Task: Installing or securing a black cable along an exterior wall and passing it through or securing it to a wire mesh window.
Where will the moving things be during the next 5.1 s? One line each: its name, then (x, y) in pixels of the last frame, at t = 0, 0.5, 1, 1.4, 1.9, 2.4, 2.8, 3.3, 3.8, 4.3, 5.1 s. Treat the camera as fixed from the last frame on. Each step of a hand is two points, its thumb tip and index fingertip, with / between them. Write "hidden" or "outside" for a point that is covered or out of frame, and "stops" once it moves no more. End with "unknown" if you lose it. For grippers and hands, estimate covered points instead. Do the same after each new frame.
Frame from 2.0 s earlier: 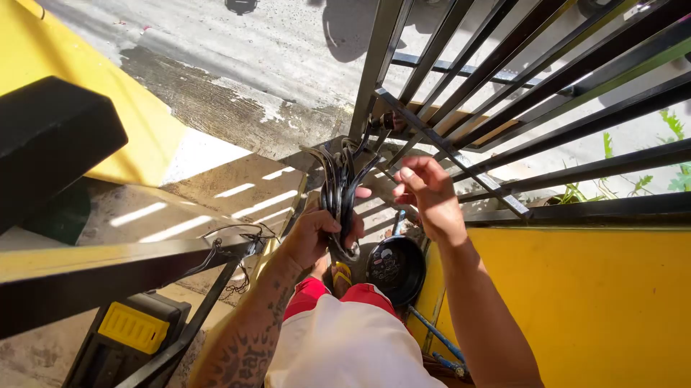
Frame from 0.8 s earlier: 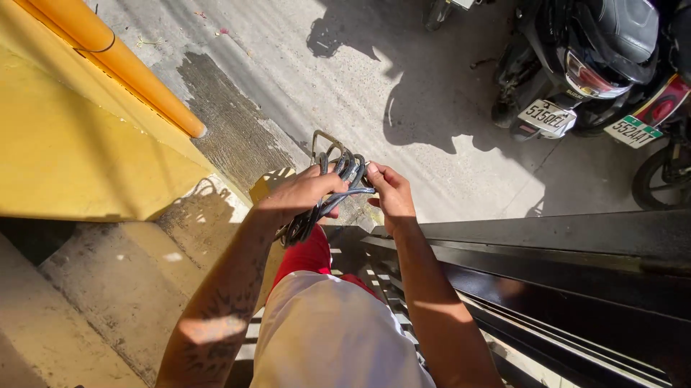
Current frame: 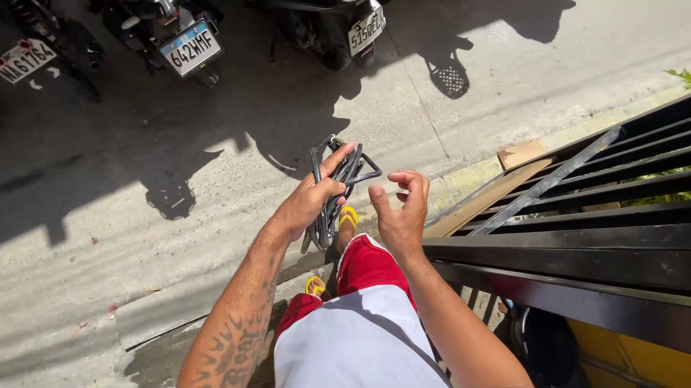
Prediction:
black extension cord with cream socket: (335, 194) (432, 146) (476, 90) outside outside outside outside outside outside outside outside
left hand: (341, 188)/(353, 146) (440, 116)/(445, 109) (461, 78)/(477, 60) outside outside outside outside outside outside outside outside
right hand: (368, 188)/(389, 177) (453, 133)/(449, 131) (587, 120)/(598, 106) (545, 84)/(563, 77) (569, 26)/(580, 12) outside outside outside outside outside outside

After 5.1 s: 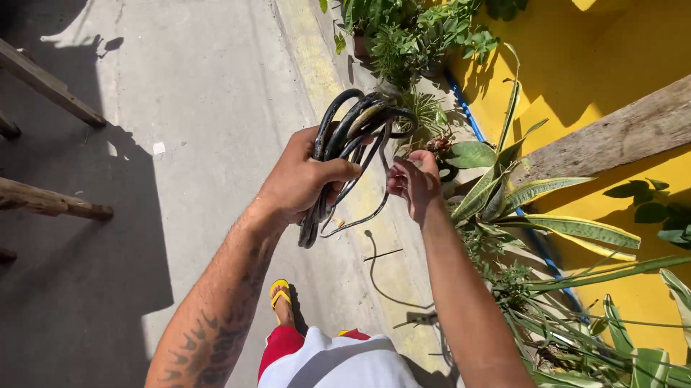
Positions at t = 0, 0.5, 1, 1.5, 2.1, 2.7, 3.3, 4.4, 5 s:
black extension cord with cream socket: (345, 156) (230, 42) outside outside outside outside outside outside outside
left hand: (359, 170)/(368, 145) (201, 10)/outside outside outside outside outside outside outside outside
right hand: (396, 158)/(408, 154) (344, 14)/(333, 13) outside outside outside outside outside outside outside

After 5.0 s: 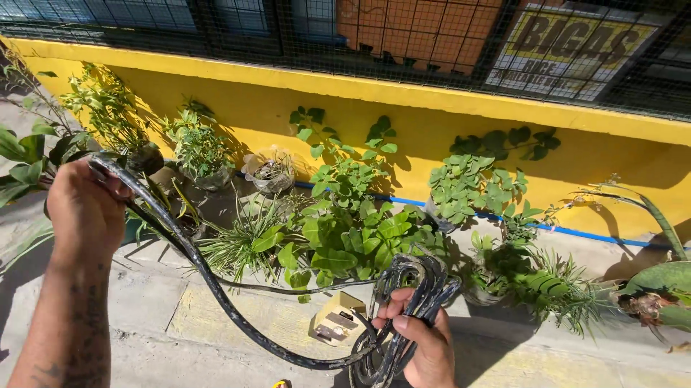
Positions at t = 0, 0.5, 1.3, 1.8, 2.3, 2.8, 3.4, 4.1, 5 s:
black extension cord with cream socket: (402, 315) (441, 290) (509, 288) (464, 250) (407, 277) (327, 183) (392, 42) outside outside
left hand: (88, 169)/(99, 175) (383, 305)/(392, 265) (181, 182)/(187, 197) (304, 251)/(317, 220) (297, 231)/(312, 181) (224, 111)/(222, 63) outside outside outside
right hand: (401, 320)/(396, 295) (396, 286)/(406, 270) (544, 240)/(540, 230) (493, 279)/(470, 250) (434, 306)/(438, 264) (406, 165)/(395, 147) (433, 23)/outside outside outside

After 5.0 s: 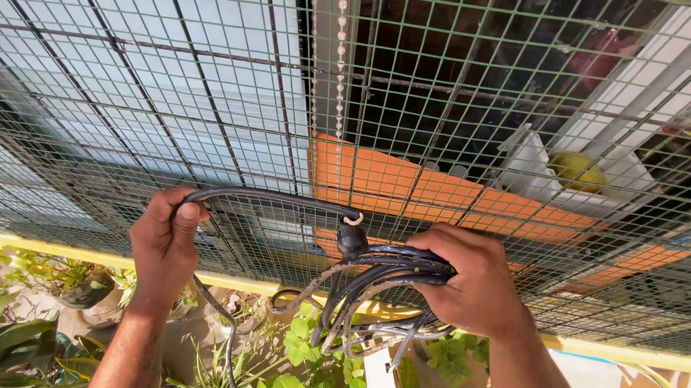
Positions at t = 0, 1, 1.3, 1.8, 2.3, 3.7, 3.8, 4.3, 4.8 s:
black extension cord with cream socket: (373, 286) (374, 280) (384, 325) outside outside outside outside outside outside
left hand: (194, 205)/(196, 196) (259, 233)/(261, 216) (235, 286)/(245, 257) (171, 377)/(185, 325) outside/(140, 330) outside/(135, 344) outside/(133, 346) outside/(94, 380) outside
right hand: (410, 273)/(410, 249) (411, 264)/(411, 240) (418, 320)/(422, 292) outside/(487, 375) outside outside outside outside outside

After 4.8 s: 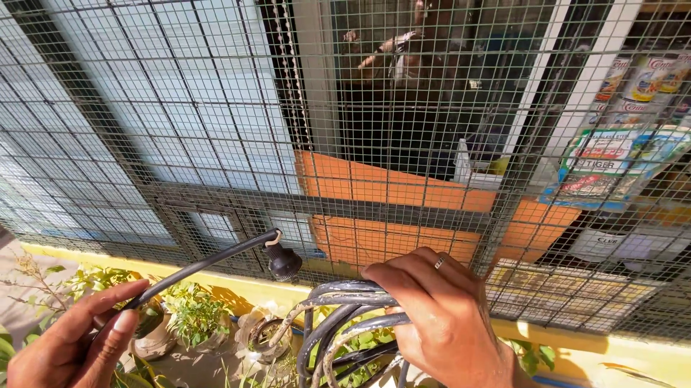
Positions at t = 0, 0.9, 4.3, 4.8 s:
black extension cord with cream socket: (348, 323) (366, 340) outside outside
left hand: (130, 317)/(132, 285) (116, 350)/(117, 315) outside outside
right hand: (394, 307)/(374, 271) (425, 312)/(397, 280) unknown

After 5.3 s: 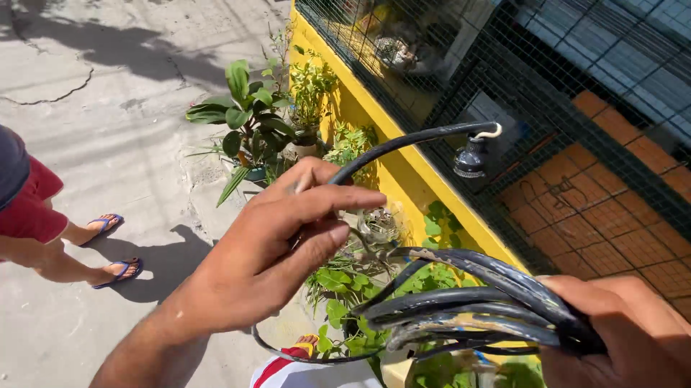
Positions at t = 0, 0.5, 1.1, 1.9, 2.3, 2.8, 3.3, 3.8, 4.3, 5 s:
black extension cord with cream socket: (475, 302) (408, 274) (384, 265) (352, 223) (351, 212) (390, 227) (374, 231) (398, 255) (406, 220) (396, 228)
left hand: (346, 244)/(377, 196) (380, 286)/(398, 236) (349, 266)/(368, 237) (325, 231)/(333, 199) (332, 221)/(343, 188) (374, 215)/(377, 186) (384, 209)/(391, 179) (376, 235)/(400, 190) (401, 203)/(429, 185) (397, 157)/(419, 164)
right hand: (522, 320)/(535, 276) (427, 282)/(436, 253) (451, 281)/(456, 234) (451, 174)/(467, 157) (417, 191)/(404, 184) (430, 212)/(390, 211) (417, 190)/(393, 163) (389, 245)/(391, 222) (406, 235)/(431, 222) (421, 258)/(445, 249)

